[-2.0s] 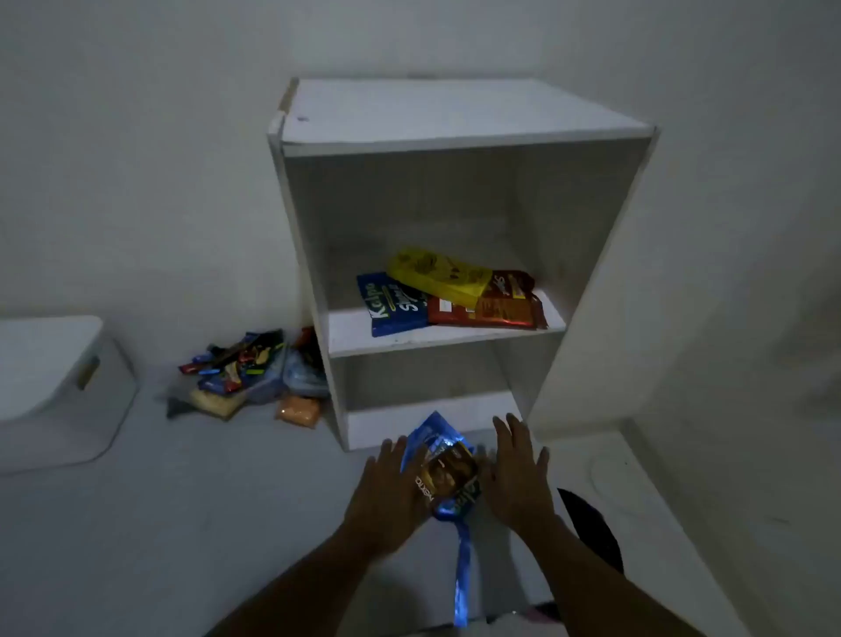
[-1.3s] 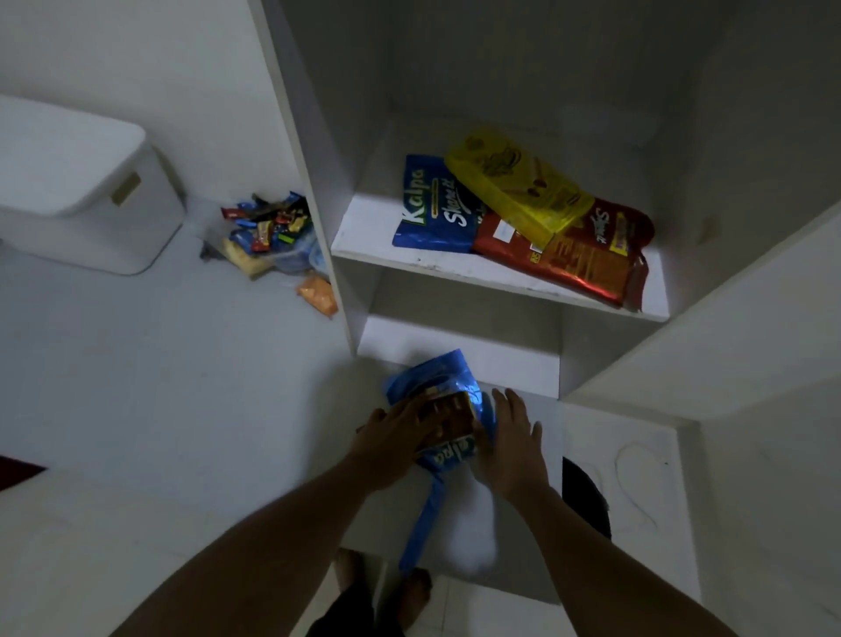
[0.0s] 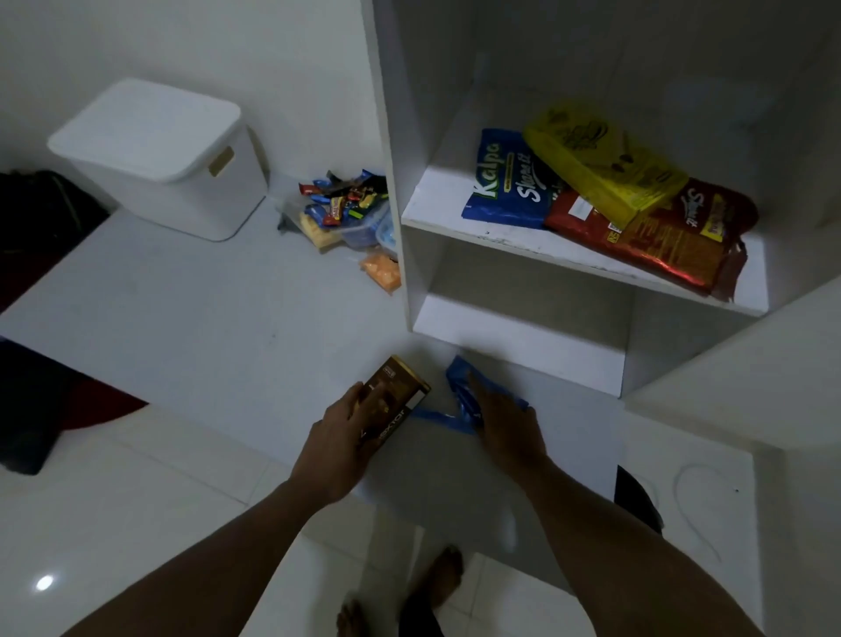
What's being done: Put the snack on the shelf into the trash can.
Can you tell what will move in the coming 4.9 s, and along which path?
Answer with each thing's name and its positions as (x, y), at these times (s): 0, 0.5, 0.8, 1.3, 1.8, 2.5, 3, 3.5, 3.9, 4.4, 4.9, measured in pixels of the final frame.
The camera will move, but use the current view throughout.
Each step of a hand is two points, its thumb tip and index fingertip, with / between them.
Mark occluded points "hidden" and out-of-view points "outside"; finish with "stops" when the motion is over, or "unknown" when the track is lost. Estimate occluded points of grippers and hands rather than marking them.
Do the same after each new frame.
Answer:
brown chocolate snack box: (390, 399) (388, 451) (441, 534) outside (694, 567) (602, 507) hidden hidden hidden hidden hidden
blue snack pouch with torn strip: (476, 394) (522, 420) (591, 493) (783, 617) (741, 590) (601, 554) (574, 523) (574, 523) hidden hidden hidden
yellow snack package: (605, 163) (605, 163) (605, 163) (605, 163) (605, 163) (605, 163) (605, 163) (605, 163) (605, 163) (596, 163) (633, 125)
red and orange snack pouch: (654, 232) (654, 232) (654, 232) (654, 232) (654, 232) (654, 232) (654, 232) (654, 232) (654, 232) (654, 232) (631, 229)
blue Kalpa snack pouch: (513, 179) (513, 179) (513, 179) (513, 179) (513, 179) (513, 179) (513, 179) (513, 179) (513, 179) (513, 179) (525, 164)
left hand: (383, 437)/(382, 384) (373, 497)/(375, 434) (425, 578)/(430, 508) outside/(713, 617) (705, 593)/(693, 550) (616, 528)/(603, 509) (627, 531)/(606, 507) (727, 512)/(699, 487) (710, 405)/(660, 354) (620, 226)/(601, 200) (605, 220)/(555, 191)
right hand: (471, 418)/(472, 371) (518, 464)/(509, 412) (601, 562)/(579, 524) outside (773, 604)/(772, 582) (629, 516)/(621, 518) (660, 515)/(647, 524) (760, 479)/(740, 474) outside/(799, 345) (707, 175)/(714, 150) (641, 140)/(695, 109)

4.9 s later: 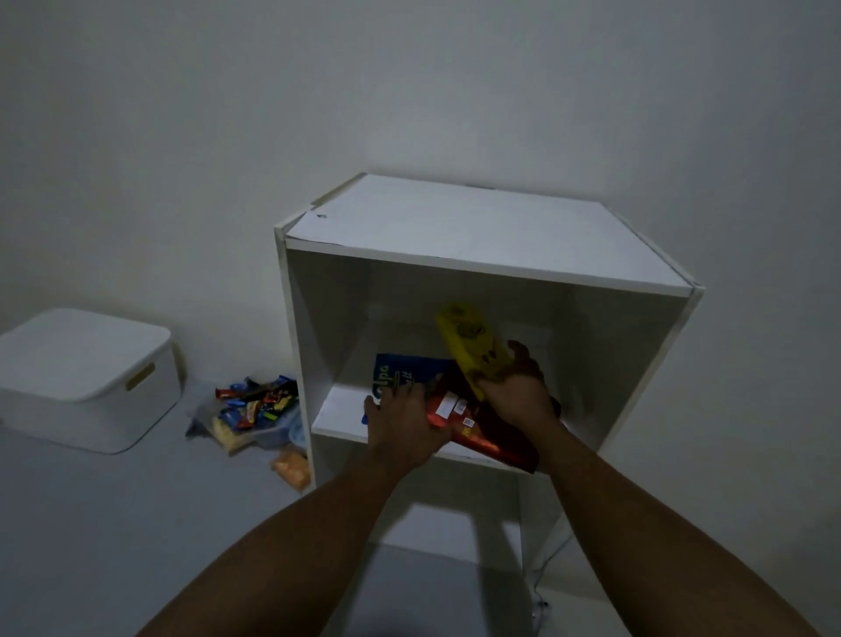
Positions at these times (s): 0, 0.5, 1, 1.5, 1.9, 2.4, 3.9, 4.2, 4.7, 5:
yellow snack package: (474, 347) (498, 323) (496, 334) (482, 333) (480, 336) (483, 337) (475, 390) (561, 532) outside outside
red and orange snack pouch: (484, 420) (442, 397) (448, 393) (438, 366) (440, 383) (449, 387) (485, 505) outside outside outside
blue Kalpa snack pouch: (405, 378) (407, 425) (384, 383) (435, 402) (440, 404) (446, 398) (458, 554) outside outside outside
left hand: (460, 419)/(427, 398) (400, 380)/(380, 367) (472, 417)/(431, 379) (418, 396)/(421, 344) (428, 403)/(439, 364) (461, 416)/(446, 366) (502, 508)/(485, 454) outside outside outside
right hand: (469, 369)/(499, 347) (486, 347)/(532, 322) (481, 357)/(530, 331) (467, 349)/(514, 331) (470, 353)/(516, 331) (477, 354)/(514, 337) (537, 459)/(567, 396) outside/(672, 561) outside outside

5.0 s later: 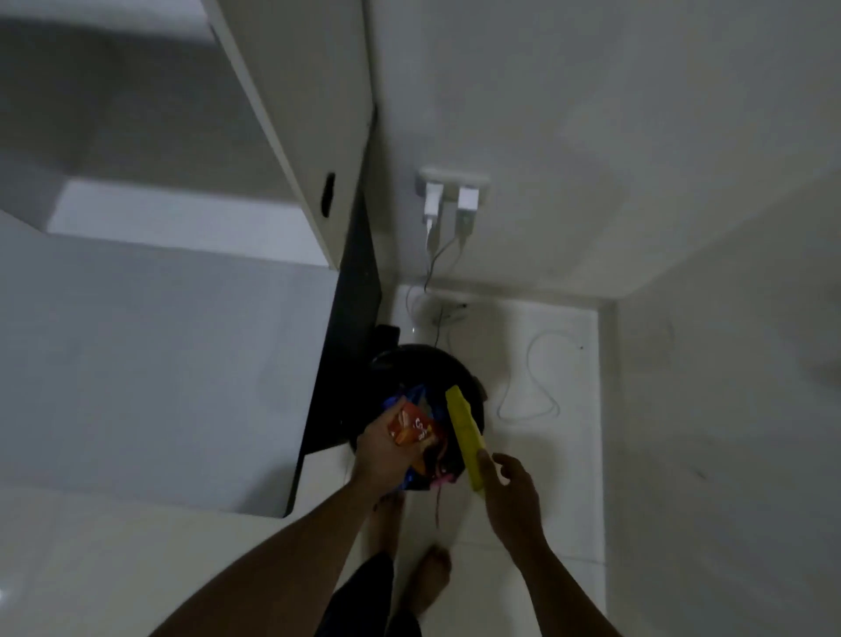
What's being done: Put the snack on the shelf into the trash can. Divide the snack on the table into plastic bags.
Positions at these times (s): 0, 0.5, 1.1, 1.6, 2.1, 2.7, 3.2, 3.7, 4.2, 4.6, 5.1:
yellow snack package: (467, 436) (439, 424) hidden hidden hidden hidden hidden hidden hidden hidden hidden
red and orange snack pouch: (413, 429) (408, 422) (434, 406) (434, 406) (434, 406) hidden hidden hidden hidden hidden hidden
left hand: (430, 448)/(406, 402) (417, 418)/(387, 398) (428, 407)/(389, 399) (426, 426)/(391, 394) outside outside outside outside outside outside outside
right hand: (483, 453)/(487, 457) (450, 414)/(438, 432) (474, 428)/(476, 433) (471, 414)/(478, 403) outside/(15, 200) outside outside outside outside outside outside

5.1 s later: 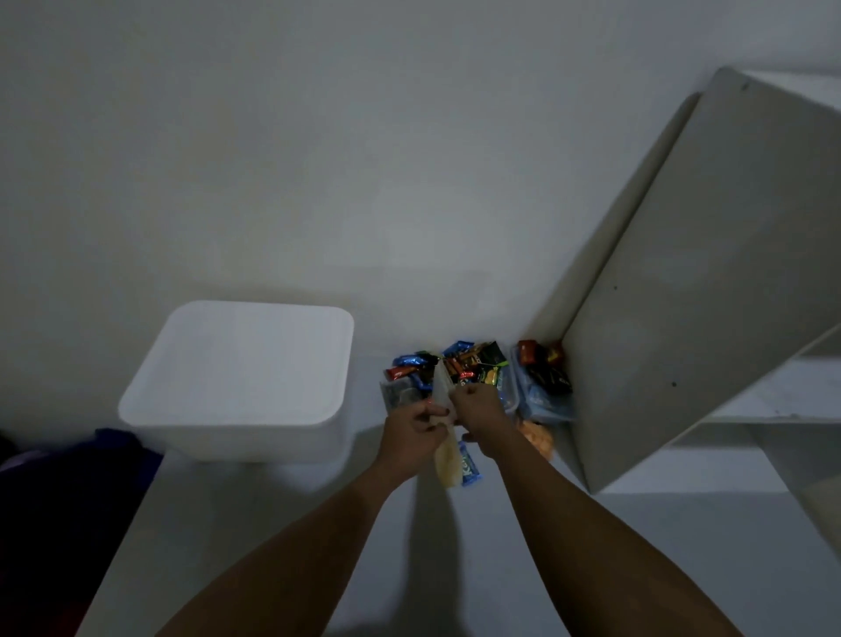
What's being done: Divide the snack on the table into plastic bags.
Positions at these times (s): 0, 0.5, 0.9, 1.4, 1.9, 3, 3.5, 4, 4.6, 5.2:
zip bag of pale yellow wafer sticks: (447, 444) (432, 421) (430, 423) (428, 409) (462, 425) (420, 418) (415, 421) (415, 425) (411, 437) (422, 419)
left hand: (441, 426)/(444, 411) (418, 377)/(423, 373) (433, 381)/(433, 375) (422, 372)/(424, 351) (468, 424)/(451, 389) (426, 361)/(428, 367) (424, 371)/(431, 377) (424, 382)/(424, 379) (431, 390)/(428, 379) (425, 375)/(420, 374)
right hand: (455, 396)/(452, 404) (470, 393)/(470, 400) (442, 383)/(446, 389) (454, 389)/(458, 390) (466, 375)/(476, 374) (441, 369)/(442, 375) (439, 379)/(446, 392) (456, 386)/(457, 394) (448, 395)/(445, 405) (470, 380)/(484, 403)

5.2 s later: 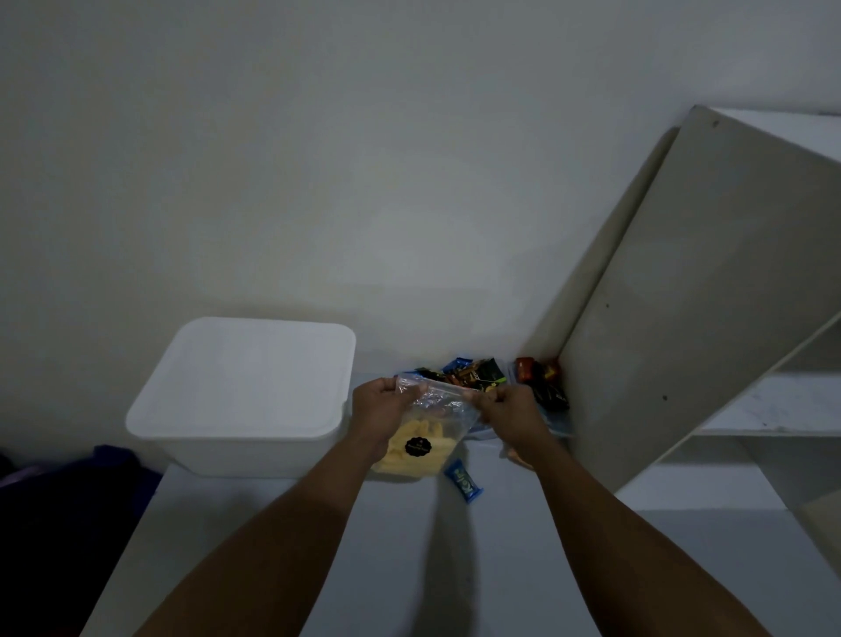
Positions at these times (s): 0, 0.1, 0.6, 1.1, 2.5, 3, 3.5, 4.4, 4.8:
zip bag of pale yellow wafer sticks: (422, 432) (424, 433) (427, 459) (433, 548) stops
zip bag of dark sandwich cookies: hidden hidden hidden (405, 415) (405, 441) (425, 417) (449, 429) (421, 421) (423, 421)
left hand: (425, 389)/(419, 387) (417, 384)/(417, 385) (394, 406)/(403, 410) (415, 548)/(404, 518) (398, 459)/(395, 460) (416, 456)/(402, 438) (425, 386)/(425, 382) (415, 374)/(418, 375) (426, 382)/(426, 379)
right hand: (468, 393)/(482, 416) (472, 389)/(482, 415) (455, 432)/(458, 436) (470, 531)/(472, 523) (410, 438)/(436, 430) (430, 427)/(457, 403) (462, 439)/(467, 434) (432, 380)/(430, 385) (437, 380)/(437, 388)

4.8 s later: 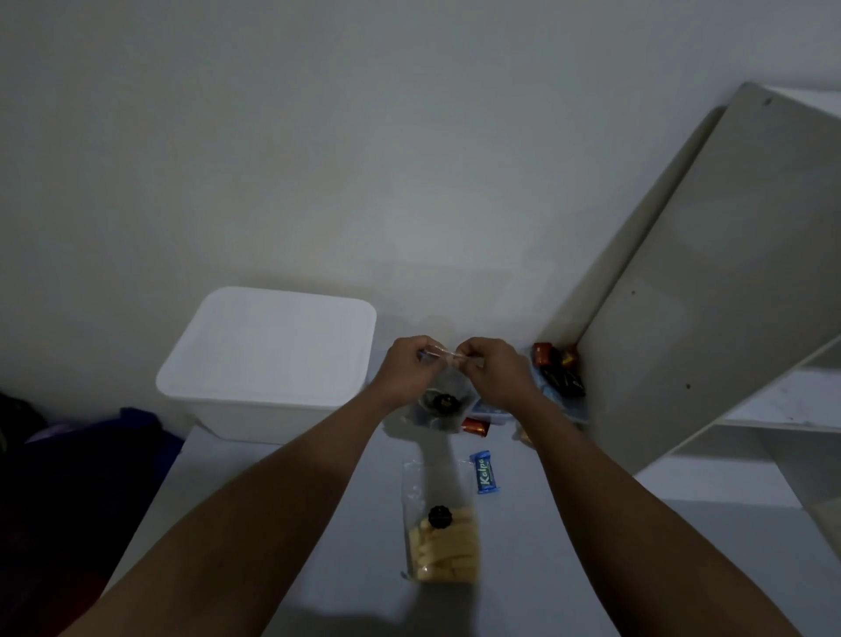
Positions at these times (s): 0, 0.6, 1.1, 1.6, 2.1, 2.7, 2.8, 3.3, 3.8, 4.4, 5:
zip bag of dark sandwich cookies: (443, 395) (437, 400) (447, 402) (457, 396) (513, 468) (532, 551) stops
zip bag of orange crackers: (523, 435) (523, 435) (523, 435) (523, 435) (523, 435) (523, 435) (523, 435) (544, 436) (552, 465) (523, 446) (468, 439)
left hand: (447, 358)/(447, 355) (445, 371)/(445, 368) (460, 371)/(455, 370) (447, 350)/(447, 361) (489, 415)/(490, 416) (530, 538)/(527, 536) (531, 517)/(528, 509) (542, 433)/(536, 416) (550, 479)/(546, 471) (511, 409)/(514, 410) (474, 395)/(480, 403)
right hand: (458, 357)/(457, 364) (463, 371)/(460, 378) (479, 375)/(490, 389) (496, 355)/(502, 374) (530, 462)/(529, 458) (543, 531)/(556, 516) (549, 507)/(556, 506) (561, 435)/(564, 434) (560, 463)/(570, 460) (537, 450)/(552, 429) (479, 398)/(486, 412)

